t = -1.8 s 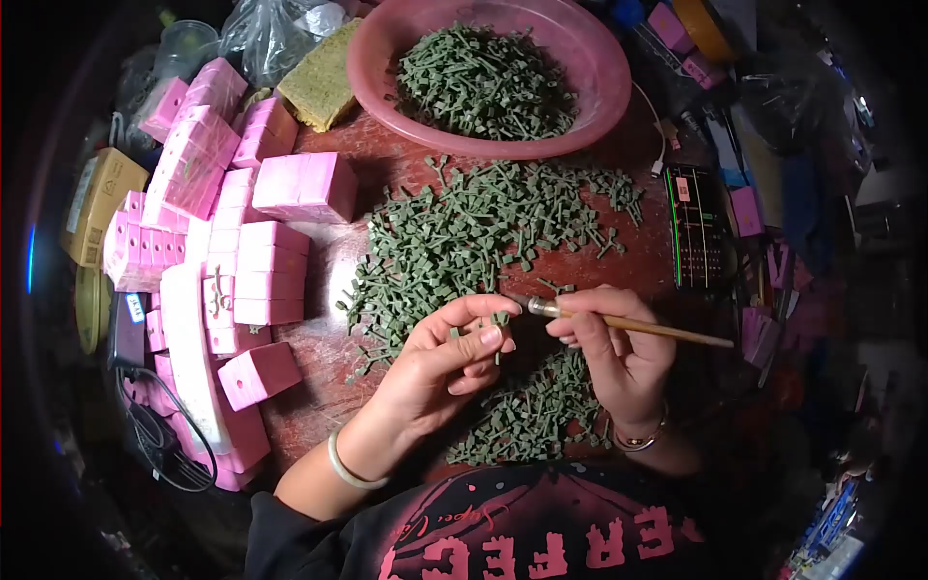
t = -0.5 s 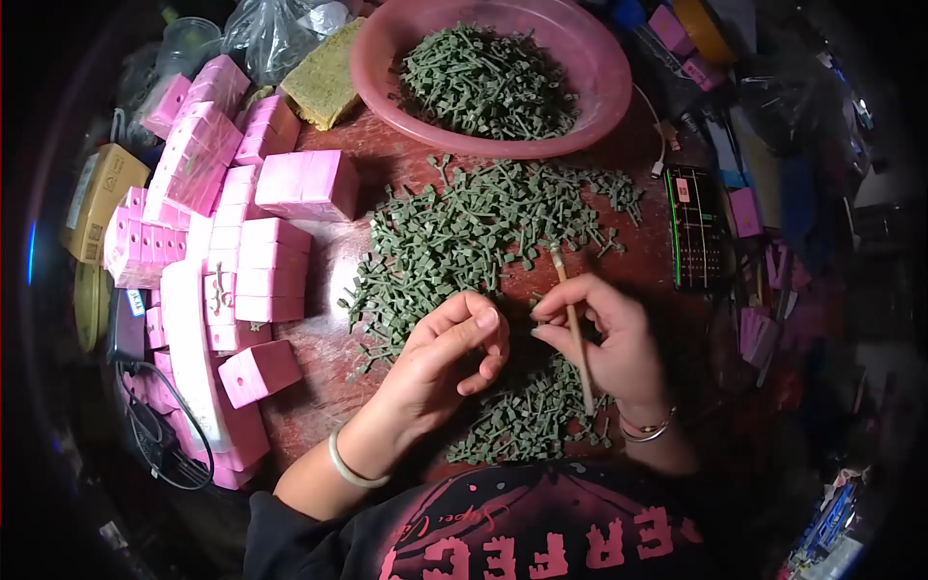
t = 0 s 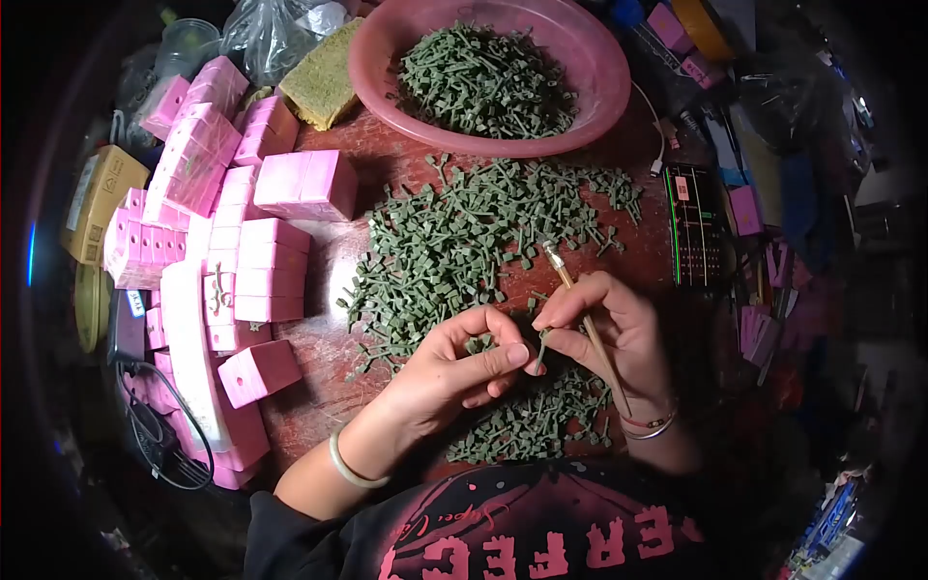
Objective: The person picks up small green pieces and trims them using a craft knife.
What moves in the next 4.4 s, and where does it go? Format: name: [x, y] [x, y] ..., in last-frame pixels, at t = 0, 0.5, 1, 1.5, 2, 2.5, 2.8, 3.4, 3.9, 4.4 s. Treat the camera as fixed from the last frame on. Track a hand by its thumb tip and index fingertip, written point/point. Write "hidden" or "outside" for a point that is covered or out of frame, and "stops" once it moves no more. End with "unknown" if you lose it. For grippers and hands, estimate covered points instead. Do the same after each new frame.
wooden-handled craft knife: [589, 325] [610, 315] [621, 299] [635, 300] [654, 334] [621, 312] [559, 319] [566, 323] [587, 321] [602, 329]
small green stemmed piece: [542, 345] [517, 322] [508, 324] [511, 324] [520, 342] [508, 337] hidden hidden hidden hidden
small green stemmed piece: hidden hidden hidden hidden hidden hidden hidden hidden [524, 337] [505, 325]
handful of small green pieces: [477, 345] [467, 332] [467, 331] [466, 330] [476, 337] [468, 330] [471, 331] [475, 333] [480, 335] [459, 326]
left hand: [520, 348]/[513, 352] [504, 334]/[505, 312] [489, 328]/[517, 303] [495, 329]/[521, 303] [513, 347]/[524, 318] [499, 339]/[504, 318] [483, 329]/[488, 327] [498, 330]/[493, 327] [511, 344]/[513, 331] [490, 321]/[501, 308]
right hand: [548, 341]/[556, 320] [625, 314]/[570, 311] [591, 308]/[572, 296] [596, 301]/[582, 289] [609, 328]/[600, 321] [581, 282]/[581, 272] [545, 324]/[546, 301] [561, 322]/[560, 310] [543, 328]/[559, 311] [565, 313]/[564, 283]

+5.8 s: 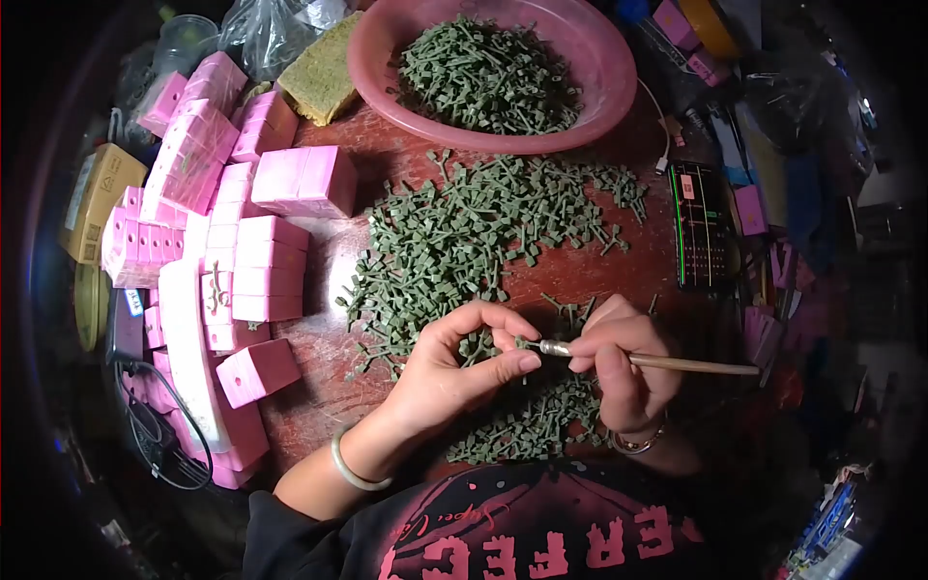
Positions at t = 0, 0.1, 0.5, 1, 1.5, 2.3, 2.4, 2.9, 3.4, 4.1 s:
wooden-handled craft knife: [644, 360] [650, 345] [562, 324] [568, 354] [634, 316] [649, 340] [644, 350] [642, 344] [641, 344] [577, 350]
small green stemmed piece: [522, 345] [522, 343] [504, 360] hidden hidden hidden hidden hidden hidden hidden
small green stemmed piece: hidden hidden hidden [521, 357] [524, 330] [529, 335] [528, 335] [515, 324] [513, 324] hidden
left hand: [531, 362]/[527, 334] [530, 363]/[529, 332] [495, 316]/[519, 318] [509, 331]/[516, 340] [516, 347]/[518, 317] [521, 353]/[536, 306] [522, 354]/[535, 304] [518, 347]/[527, 307] [515, 345]/[523, 310] [492, 320]/[489, 344]
right hand: [601, 340]/[586, 339] [604, 319]/[592, 311] [568, 327]/[561, 305] [535, 358]/[546, 342] [637, 294]/[593, 298] [605, 327]/[589, 319] [594, 338]/[583, 320] [593, 336]/[587, 324] [589, 326]/[583, 314] [556, 339]/[564, 325]

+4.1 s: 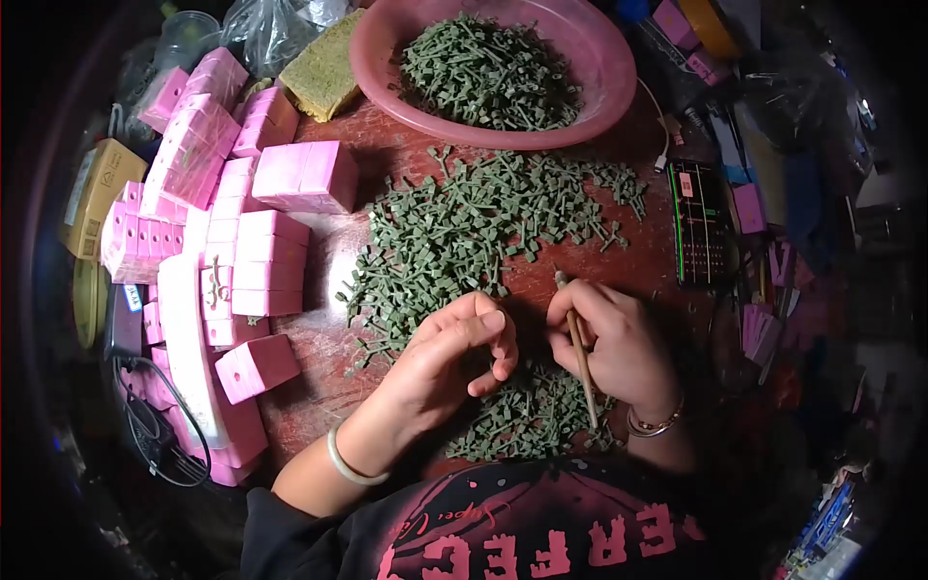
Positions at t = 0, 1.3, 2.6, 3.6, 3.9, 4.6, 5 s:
wooden-handled craft knife: [577, 345] [647, 337] [651, 328] [616, 385] [613, 393] [629, 398] [626, 394]
small green stemmed piece: hidden [514, 314] [521, 327] [520, 344] [516, 351] [522, 361] [521, 357]
left hand: [493, 313]/[490, 338] [510, 339]/[522, 298] [517, 340]/[533, 299] [504, 327]/[510, 314] [502, 328]/[511, 320] [507, 341]/[519, 333] [504, 337]/[517, 328]
right hand: [556, 334]/[564, 320] [577, 324]/[569, 314] [598, 319]/[583, 304] [568, 362]/[550, 356] [559, 363]/[552, 368] [566, 377]/[564, 384] [574, 377]/[561, 375]

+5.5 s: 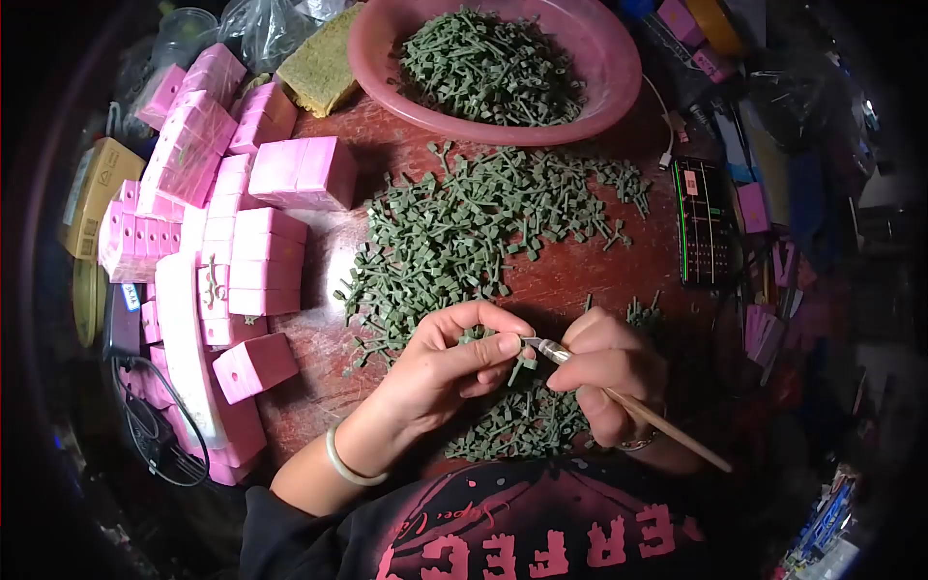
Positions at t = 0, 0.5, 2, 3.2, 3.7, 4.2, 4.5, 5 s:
wooden-handled craft knife: [629, 402] [631, 401] [554, 327] [616, 332] [627, 349] [622, 347] [618, 367] [628, 360]
small green stemmed piece: hidden hidden hidden [522, 331] [518, 319] [504, 314] [502, 313] [521, 330]
handful of small green pieces: [474, 335] [474, 336] [466, 320] [471, 329] [468, 321] [461, 317] [461, 315] [470, 331]
left hand: [508, 342]/[520, 333] [511, 343]/[523, 333] [502, 334]/[493, 312] [511, 343]/[508, 323] [501, 331]/[504, 312] [496, 323]/[505, 286] [490, 318]/[505, 289] [511, 325]/[534, 306]
right hand: [567, 376]/[558, 384] [570, 374]/[562, 376] [548, 329]/[548, 311] [643, 315]/[575, 280] [584, 332]/[570, 309] [585, 326]/[571, 305] [580, 349]/[563, 329] [585, 339]/[566, 327]

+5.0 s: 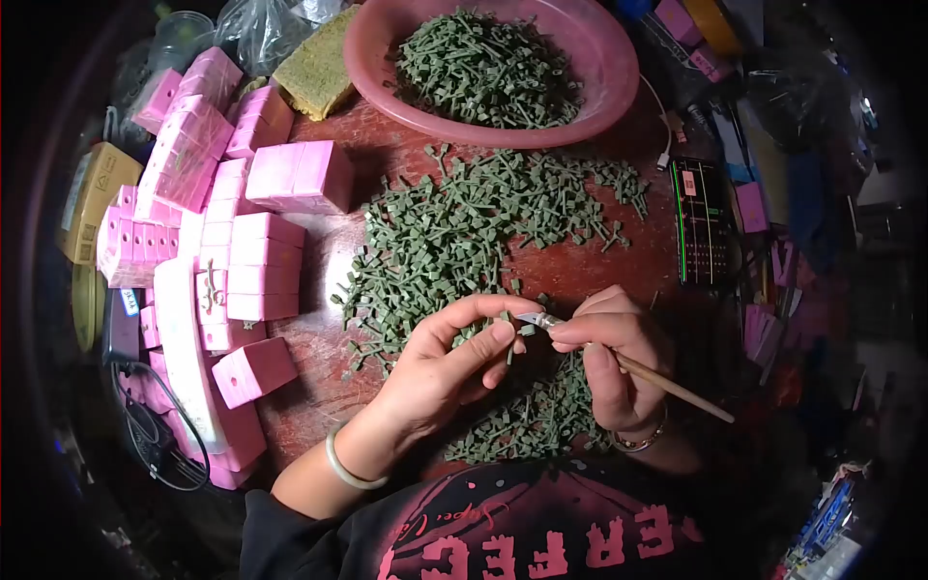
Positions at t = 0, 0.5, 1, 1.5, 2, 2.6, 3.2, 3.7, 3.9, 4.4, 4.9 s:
wooden-handled craft knife: [626, 362] [619, 375] [625, 371] [627, 373] [629, 373] [556, 353] [542, 347] [558, 343] [562, 348] [600, 323] [615, 339]
small green stemmed piece: [519, 333] [516, 345] [517, 345] [522, 348] [522, 351] [463, 310] hidden hidden hidden hidden hidden
small green stemmed piece: hidden hidden hidden hidden hidden hidden hidden hidden hidden [531, 336] [504, 310]
left hand: [509, 328]/[532, 309] [505, 323]/[536, 316] [504, 325]/[536, 321] [506, 328]/[537, 329] [505, 332]/[534, 334] [440, 303]/[475, 312] [472, 306]/[472, 319] [502, 322]/[497, 321] [512, 328]/[504, 329] [512, 359]/[506, 343] [495, 334]/[512, 298]
right hand: [584, 342]/[564, 330] [572, 351]/[556, 340] [579, 348]/[563, 342] [579, 353]/[562, 343] [579, 352]/[563, 347] [527, 352]/[533, 327] [531, 358]/[534, 335] [536, 350]/[542, 334] [535, 348]/[540, 340] [545, 337]/[568, 305] [579, 324]/[580, 293]

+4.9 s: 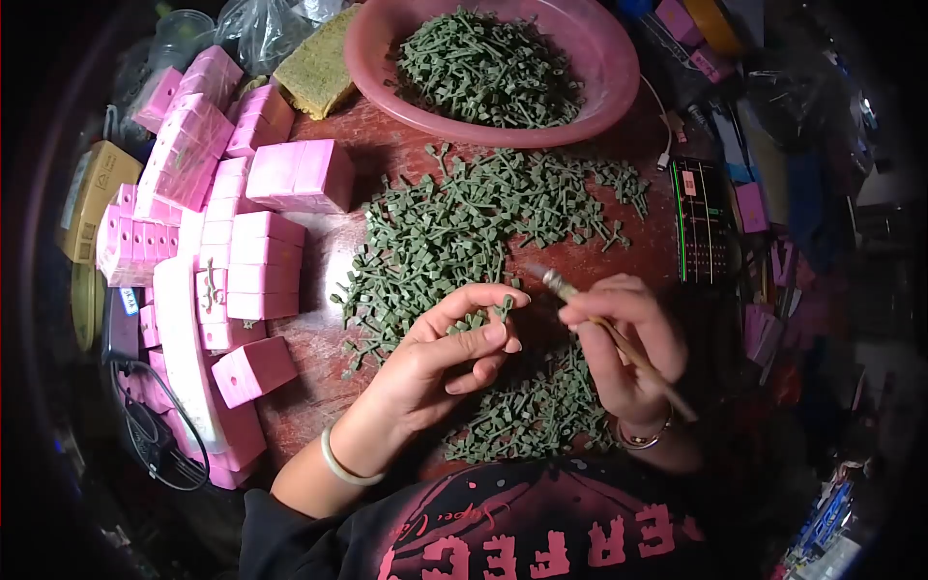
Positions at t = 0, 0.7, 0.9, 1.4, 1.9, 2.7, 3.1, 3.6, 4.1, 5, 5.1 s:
wooden-handled craft knife: [616, 338] [643, 309] [645, 310] [647, 308] [643, 327] [650, 334] [636, 331] [644, 336] [622, 372] [642, 349] [621, 317]
small green stemmed piece: [505, 309] [514, 323] [512, 322] [516, 326] [521, 324] [504, 311] [504, 322] [519, 344] [514, 343] [514, 352] hidden
handful of small green pieces: [467, 323] [468, 334] [468, 334] [468, 333] [472, 332] [464, 317] [468, 319] [475, 331] [476, 340] [478, 357] [478, 360]
left hand: [496, 333]/[512, 297] [520, 344]/[522, 311] [519, 342]/[520, 313] [522, 344]/[518, 312] [513, 334]/[520, 320] [493, 322]/[509, 288] [491, 323]/[509, 300] [510, 330]/[530, 317] [504, 323]/[529, 311] [495, 327]/[518, 330] [483, 323]/[498, 335]
right hand: [580, 323]/[581, 292] [614, 304]/[594, 299] [615, 309]/[591, 304] [620, 307]/[596, 299] [605, 322]/[588, 313] [608, 324]/[600, 310] [585, 332]/[577, 315] [597, 321]/[585, 313] [567, 344]/[564, 332] [596, 331]/[582, 320] [571, 302]/[560, 280]

